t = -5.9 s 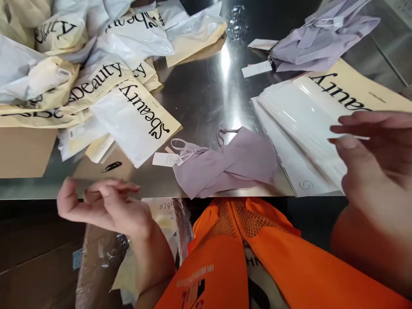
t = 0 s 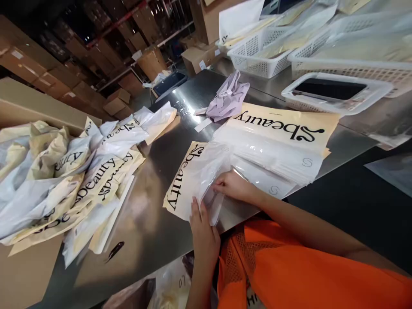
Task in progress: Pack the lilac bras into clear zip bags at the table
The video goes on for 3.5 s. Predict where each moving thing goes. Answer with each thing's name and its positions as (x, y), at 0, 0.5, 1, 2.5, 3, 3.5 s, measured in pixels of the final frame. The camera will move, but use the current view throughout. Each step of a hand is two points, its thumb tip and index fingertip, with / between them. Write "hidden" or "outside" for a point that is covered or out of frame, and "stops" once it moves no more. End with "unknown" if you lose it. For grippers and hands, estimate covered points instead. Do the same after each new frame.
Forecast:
clear zip bag with cream beauty logo band: (196, 179) (195, 177) (195, 175) (189, 187) (191, 184) (197, 186)
left hand: (207, 227)/(199, 198) (207, 217)/(189, 193) unknown
right hand: (210, 184)/(212, 184) (216, 155)/(219, 167) (217, 183)/(215, 173) (226, 185)/(236, 197) (231, 199)/(235, 206) (248, 170)/(252, 178)

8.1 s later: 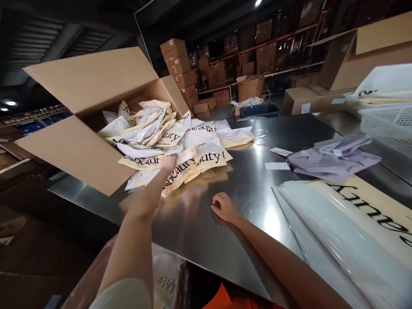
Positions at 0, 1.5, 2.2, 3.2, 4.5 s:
left hand: (182, 159)/(179, 157) (203, 198)/(204, 204) (198, 224)/(193, 234) (191, 270)/(187, 291) (238, 210)/(231, 215)
right hand: (212, 208)/(214, 207) (266, 190)/(263, 199) (213, 204)/(210, 195) (199, 301)/outside (261, 251)/(257, 240)

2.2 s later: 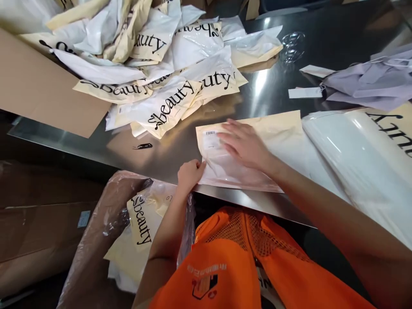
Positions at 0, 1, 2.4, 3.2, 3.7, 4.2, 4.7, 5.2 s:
clear and cream zip bag with barcode label: (251, 154) (249, 159) (248, 158) (230, 147) (221, 136) stops
lilac bra with tag: hidden hidden (279, 170) hidden hidden (336, 152) (241, 158) (245, 162)
left hand: (203, 161)/(198, 171) (201, 199)/(197, 212) (275, 146)/(260, 153) (228, 141)/(225, 142) (295, 130)/(295, 89) (199, 148)/(232, 155) (213, 174)/(207, 158) (219, 179)/(222, 184)
right hand: (225, 141)/(220, 131) (212, 221)/(224, 233) (282, 184)/(280, 175) unknown

